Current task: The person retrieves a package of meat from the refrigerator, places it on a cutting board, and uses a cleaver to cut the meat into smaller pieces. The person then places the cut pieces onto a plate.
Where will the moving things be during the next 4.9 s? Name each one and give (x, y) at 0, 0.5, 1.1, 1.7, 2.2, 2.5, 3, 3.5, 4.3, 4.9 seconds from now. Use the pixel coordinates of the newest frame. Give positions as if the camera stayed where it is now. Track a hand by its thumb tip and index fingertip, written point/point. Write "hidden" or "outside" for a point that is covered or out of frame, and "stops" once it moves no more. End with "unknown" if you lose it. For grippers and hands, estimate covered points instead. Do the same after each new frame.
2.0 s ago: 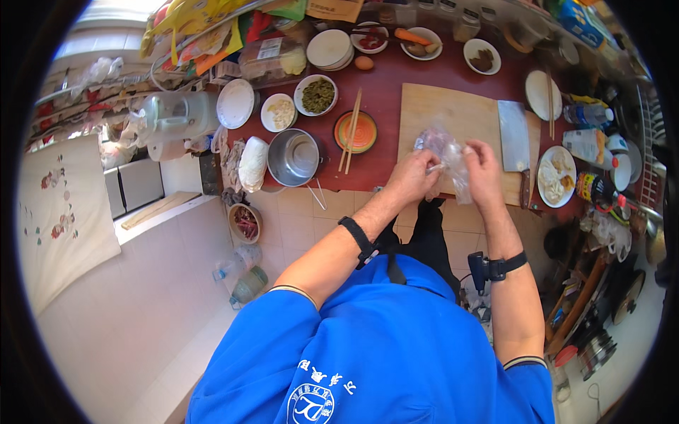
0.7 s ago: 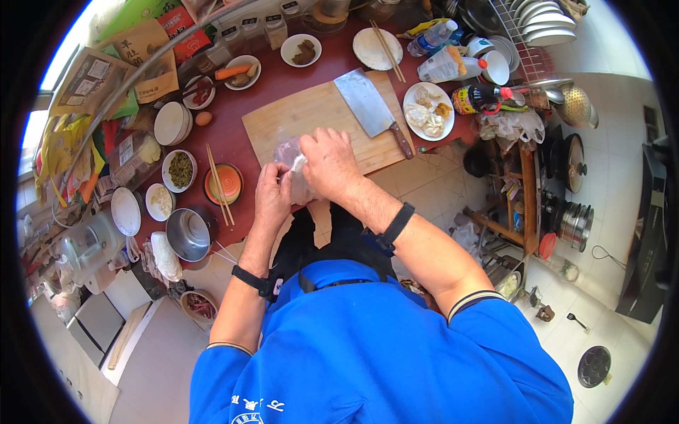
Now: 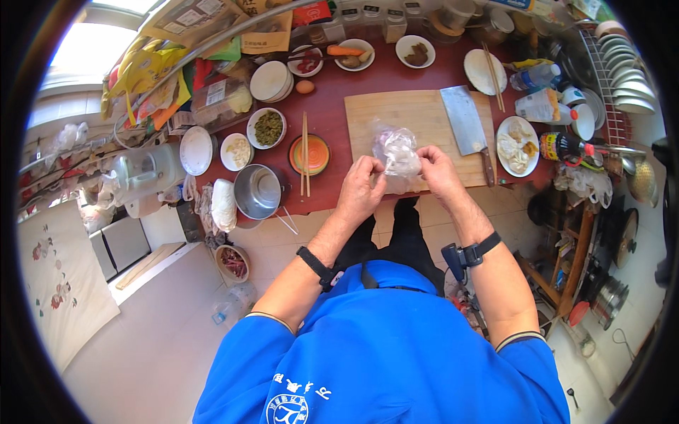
clear plastic bag: (396, 154) (396, 160) (386, 166) (419, 153) (438, 154) (438, 154) (433, 154) (423, 156) (402, 158) (410, 158)
large piece of raw pork: (393, 145) (386, 153) (382, 155) (393, 156) (393, 156) (393, 156) (393, 156) (393, 156) (393, 156) (400, 150)
white plate with cartoon tiger: (633, 105) (633, 105) (633, 105) (633, 105) (628, 100) (630, 99) (645, 121) (477, 104) (439, 113) (441, 114)
left hand: (381, 175)/(378, 169) (365, 176)/(363, 172) (382, 174)/(379, 178) (375, 159)/(371, 161) (379, 175)/(365, 160) (402, 168)/(391, 153) (408, 156)/(402, 141) (418, 171)/(408, 165) (404, 202)/(397, 200) (411, 179)/(397, 173)
right hand: (411, 161)/(409, 153) (419, 149)/(419, 147) (401, 151)/(405, 150) (598, 122)/(597, 120) (632, 84)/(627, 91) (640, 88)/(634, 91) unknown

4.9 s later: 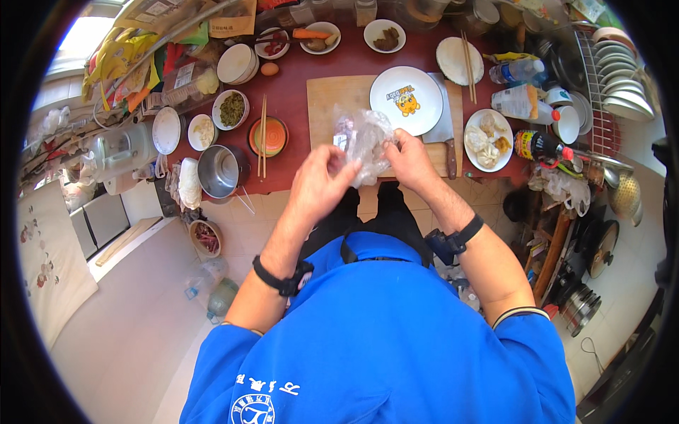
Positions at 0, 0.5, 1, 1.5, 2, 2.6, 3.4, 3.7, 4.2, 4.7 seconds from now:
clear plastic bag: (365, 144) (355, 157) (354, 162) (353, 160) (374, 139) (373, 151) (365, 158) (365, 158) (362, 169) (356, 173)
large piece of raw pork: (354, 136) (353, 154) (354, 159) (346, 159) (358, 133) (357, 149) (354, 151) (353, 154) (352, 166) (343, 170)
orange bowl: (268, 136) (268, 136) (268, 136) (268, 136) (268, 136) (268, 136) (268, 136) (268, 136) (268, 136) (268, 117)
pair of wooden chopsticks: (262, 137) (262, 137) (262, 137) (262, 137) (262, 137) (262, 137) (262, 137) (262, 137) (262, 137) (264, 115)
left hand: (357, 167)/(345, 160) (324, 140)/(330, 143) (314, 145)/(318, 148) (321, 150)/(329, 149) (349, 157)/(354, 154) (339, 154)/(344, 154) (339, 160)/(341, 157) (329, 159)/(337, 158) (298, 157)/(309, 158) (270, 136)/(277, 135)
right hand: (384, 144)/(384, 144) (390, 162)/(389, 166) (397, 159)/(395, 160) (358, 165)/(355, 158) (363, 150)/(368, 143) (365, 155)/(370, 154) (350, 158)/(353, 158) (354, 165)/(354, 161) (358, 166)/(355, 160) (349, 165)/(346, 167)

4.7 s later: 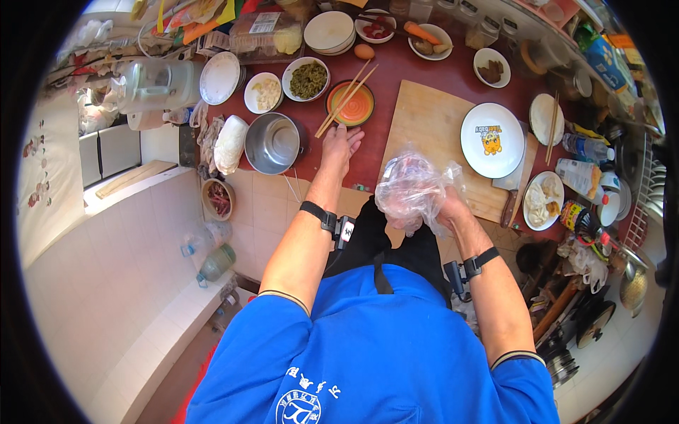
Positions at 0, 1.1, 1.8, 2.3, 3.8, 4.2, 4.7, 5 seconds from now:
clear plastic bag: (416, 191) (432, 200) (420, 219) (413, 206) (380, 196) (374, 181) (360, 179) (371, 170)
large piece of raw pork: (406, 185) (425, 195) (421, 212) (424, 194) (395, 175) (390, 165) (375, 159) (380, 159)
small piece of raw pork: hidden hidden hidden (434, 181) (410, 154) (408, 149) (399, 160) (404, 159)
left hand: (340, 123)/(346, 124) (415, 177)/(408, 166) (403, 169)/(412, 171) (403, 175)/(420, 177) (386, 165)/(403, 171) (371, 153)/(376, 160) (377, 173)/(365, 163) (390, 175)/(389, 157)
right hand: (419, 184)/(413, 184) (425, 204)/(430, 183) (431, 231)/(439, 193) (431, 213)/(445, 172) (392, 212)/(400, 183) (404, 187)/(406, 153) (406, 183)/(413, 156) (395, 171)/(409, 143)

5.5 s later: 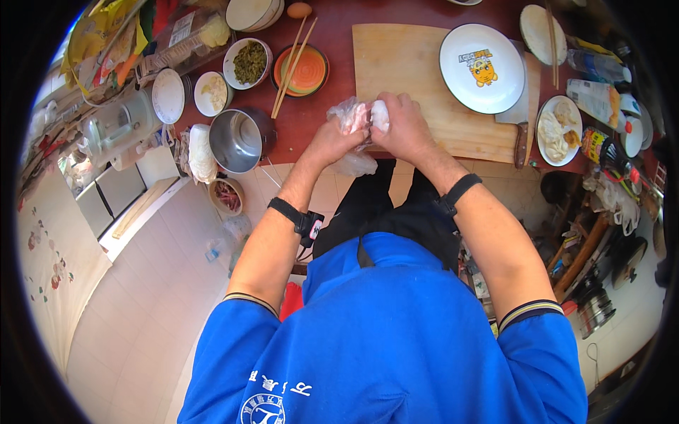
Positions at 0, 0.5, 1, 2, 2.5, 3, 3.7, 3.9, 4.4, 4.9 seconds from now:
clear plastic bag: (348, 138) (362, 139) (369, 148) (375, 147) (373, 142) (367, 142) (369, 135) (369, 130) (364, 124) (360, 143)
large piece of raw pork: (355, 119) (366, 121) (375, 126) (382, 126) (386, 127) (379, 129) (387, 127) (387, 126) (397, 124) (385, 127)
small piece of raw pork: (382, 116) (400, 114) (410, 115) (414, 118) (417, 118) (408, 115) (411, 115) (411, 116) (440, 107) (440, 107)
cleaver with wooden handle: (517, 109) (517, 109) (517, 105) (534, 190) (395, 88) (374, 87) (382, 99) (380, 97) (418, 101) (451, 136)
left hand: (365, 133)/(357, 121) (377, 134)/(367, 123) (379, 142)/(371, 134) (394, 139)/(382, 128) (403, 144)/(390, 126) (399, 143)/(380, 125) (405, 144)/(379, 134) (400, 142)/(376, 132) (394, 144)/(368, 129) (382, 148)/(355, 136)
right hand: (376, 127)/(381, 98) (394, 130)/(415, 92) (513, 149)/(528, 140) (516, 243)/(525, 231) (416, 151)/(419, 137) (402, 145)/(409, 130) (413, 157)/(420, 143) (417, 162)/(425, 149) (449, 147)/(458, 140) (471, 182)/(479, 178)

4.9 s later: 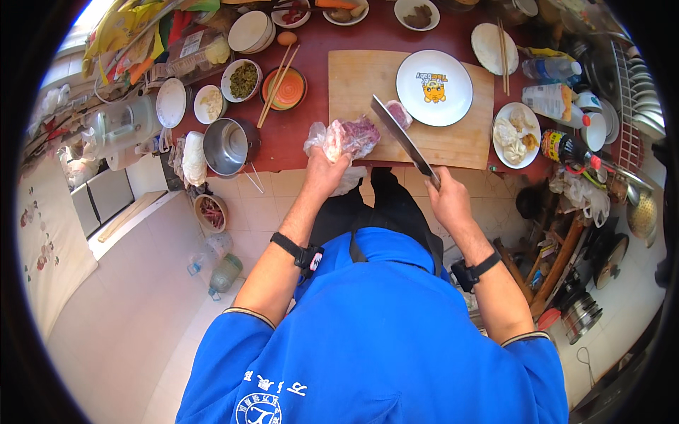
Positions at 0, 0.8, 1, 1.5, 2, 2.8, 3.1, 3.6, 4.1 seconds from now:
clear plastic bag: (331, 152) (327, 160) (326, 163) (324, 168) (322, 171) (328, 166) (324, 152) (324, 138) (331, 146)
large piece of raw pork: (352, 138) (343, 135) (342, 137) (337, 140) (334, 142) (339, 138) (347, 135) (361, 133) (362, 150)
small piece of raw pork: (398, 114) (398, 114) (398, 114) (398, 114) (385, 114) (420, 109) (429, 102) (437, 97) (437, 97)
cleaver with wooden handle: (401, 136) (485, 141) (479, 137) (458, 118) stops
left hand: (349, 155)/(327, 146) (327, 150)/(321, 141) (328, 152)/(320, 144) (324, 157)/(317, 148) (322, 161)/(314, 152) (324, 156)/(319, 144) (333, 161)/(322, 138) (338, 159)/(332, 135) (330, 143)/(340, 136)
right hand: (428, 182)/(435, 178) (460, 190)/(478, 172) (449, 174)/(469, 157) (413, 146)/(427, 123) (390, 130)/(391, 103) (415, 117)/(431, 98) (425, 113)/(442, 88) (378, 134)/(375, 123) (383, 143)/(378, 119)

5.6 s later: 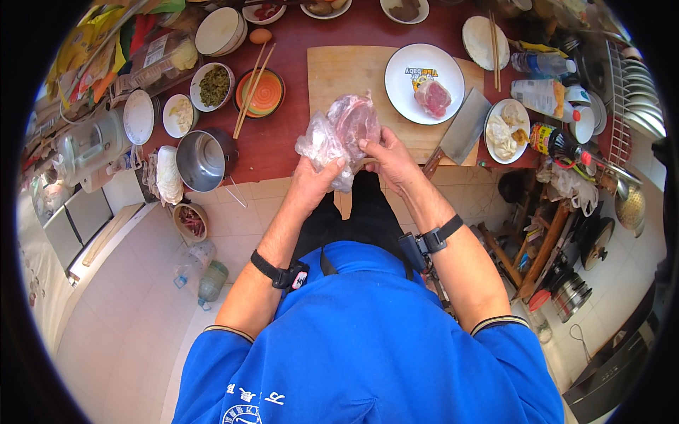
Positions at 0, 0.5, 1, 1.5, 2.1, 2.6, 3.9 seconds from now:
clear plastic bag: (323, 148) (314, 148) (312, 142) (321, 131) (301, 145) (294, 149) (311, 145)
large piece of raw pork: (353, 125) (342, 124) (344, 120) (350, 117) (344, 119) (343, 119) (361, 105)
cleaver with wooden handle: (462, 130) (462, 130) (462, 130) (462, 129) (471, 136) (446, 215) (379, 134)
left hand: (339, 156)/(331, 138) (325, 152)/(320, 137) (331, 150)/(324, 134) (334, 139)/(328, 131) (286, 154)/(290, 146) (273, 174)/(268, 171) (337, 147)/(330, 128)
right hand: (358, 140)/(359, 132) (423, 106)/(435, 82) (428, 102)/(442, 81) (425, 163)/(439, 167) (443, 169)/(448, 171) (428, 225)/(440, 214) (398, 168)/(400, 159)

